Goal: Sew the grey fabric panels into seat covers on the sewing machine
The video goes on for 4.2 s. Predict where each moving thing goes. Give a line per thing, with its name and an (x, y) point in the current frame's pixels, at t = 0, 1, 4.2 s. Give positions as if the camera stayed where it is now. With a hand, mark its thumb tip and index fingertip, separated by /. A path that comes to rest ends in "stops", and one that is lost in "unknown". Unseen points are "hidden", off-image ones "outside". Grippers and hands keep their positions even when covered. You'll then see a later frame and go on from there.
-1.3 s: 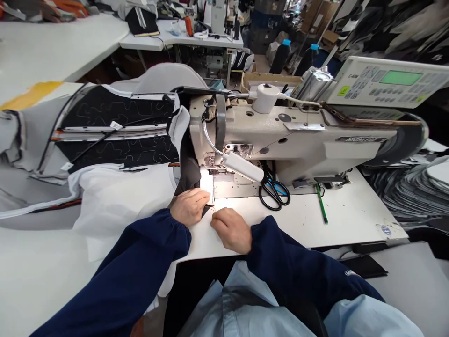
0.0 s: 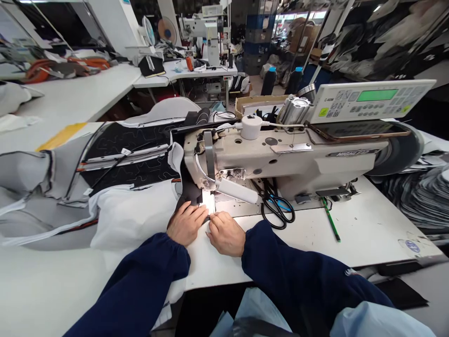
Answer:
grey and black fabric seat cover: (112, 180) (109, 175) outside
left hand: (197, 217)/(208, 212) (201, 199)/(210, 193) (190, 315)/(201, 289)
right hand: (206, 233)/(210, 226) (213, 214)/(210, 213) outside

